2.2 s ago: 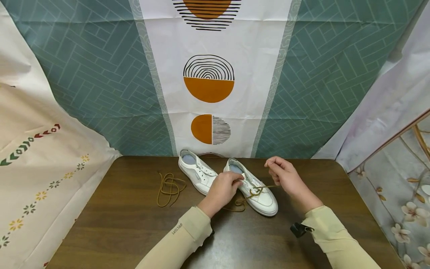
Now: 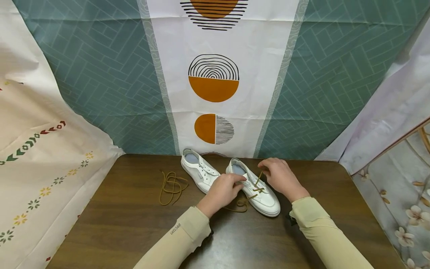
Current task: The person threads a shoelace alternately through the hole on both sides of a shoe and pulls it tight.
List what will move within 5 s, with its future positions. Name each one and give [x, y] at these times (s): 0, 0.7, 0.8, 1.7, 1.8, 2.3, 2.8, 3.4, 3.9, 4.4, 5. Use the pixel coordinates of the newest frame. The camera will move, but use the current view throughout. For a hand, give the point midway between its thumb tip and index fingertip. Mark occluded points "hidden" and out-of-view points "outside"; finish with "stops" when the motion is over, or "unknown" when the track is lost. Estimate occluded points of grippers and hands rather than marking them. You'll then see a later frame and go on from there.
brown shoelace: [259, 188] [260, 175] [260, 175] [258, 190] [258, 190] [255, 200] [265, 183] stops
left hand: [243, 183] [226, 173] [224, 173] [223, 176] [223, 176] [226, 176] [231, 176] [242, 172] [254, 176] [251, 176] [256, 180]
right hand: [260, 170] [240, 189] [231, 197] [231, 217] [232, 214] [247, 187] [278, 159] [275, 156] [278, 159] [271, 172] [267, 181]

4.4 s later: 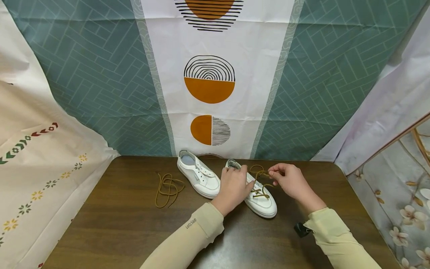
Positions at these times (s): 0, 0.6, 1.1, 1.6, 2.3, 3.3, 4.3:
left hand: [248, 177] [253, 181] [250, 182] [253, 187] stops
right hand: [268, 173] [264, 182] [263, 188] [264, 183] [260, 187] [257, 187] [257, 185]

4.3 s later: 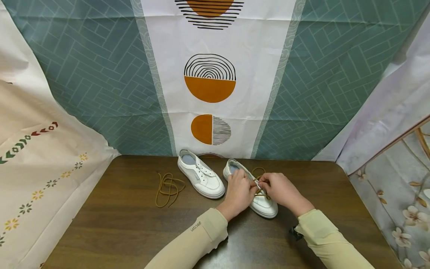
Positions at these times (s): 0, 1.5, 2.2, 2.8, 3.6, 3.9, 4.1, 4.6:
left hand: [255, 187] [255, 188] [255, 187] [250, 177] [247, 185] [243, 186] [244, 183] [244, 172]

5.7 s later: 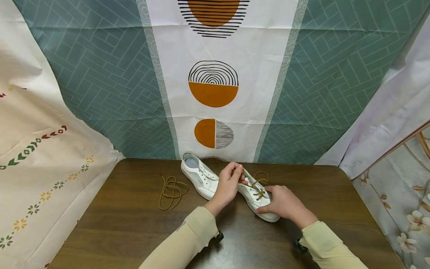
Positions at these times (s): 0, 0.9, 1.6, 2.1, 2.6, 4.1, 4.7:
brown shoelace: [257, 190] [256, 189] [255, 189] [254, 186] [253, 184] [246, 190] [254, 196]
left hand: [241, 170] [232, 168] [238, 169] [246, 174] [248, 174] [217, 154] [233, 171]
right hand: [256, 201] [258, 200] [258, 200] [250, 180] [246, 183] [249, 201] [255, 191]

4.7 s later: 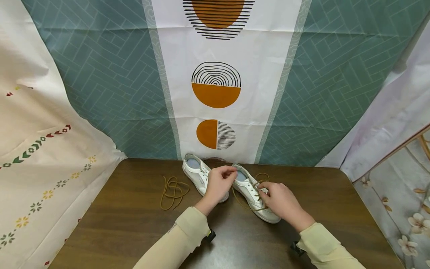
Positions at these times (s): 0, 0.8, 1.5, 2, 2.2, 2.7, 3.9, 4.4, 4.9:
left hand: [235, 172] [243, 191] [243, 193] [246, 195] [245, 195] [245, 195] [247, 186] stops
right hand: [257, 191] [252, 196] [253, 192] [251, 190] [250, 189] [251, 191] [251, 192] [251, 188] [256, 177]

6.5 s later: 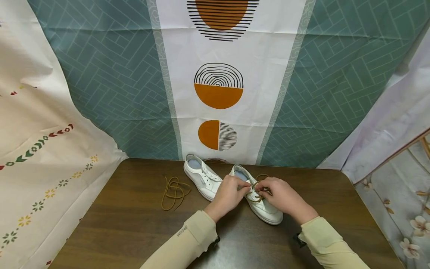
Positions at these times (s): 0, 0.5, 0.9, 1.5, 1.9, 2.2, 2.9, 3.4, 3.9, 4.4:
brown shoelace: [259, 194] [260, 194] [260, 191] [260, 190] [261, 190] [260, 191] [257, 204] [257, 195] stops
right hand: [256, 192] [257, 188] [262, 176] [267, 172] [271, 171] [269, 172] [242, 196] [269, 174] [270, 188] [271, 188]

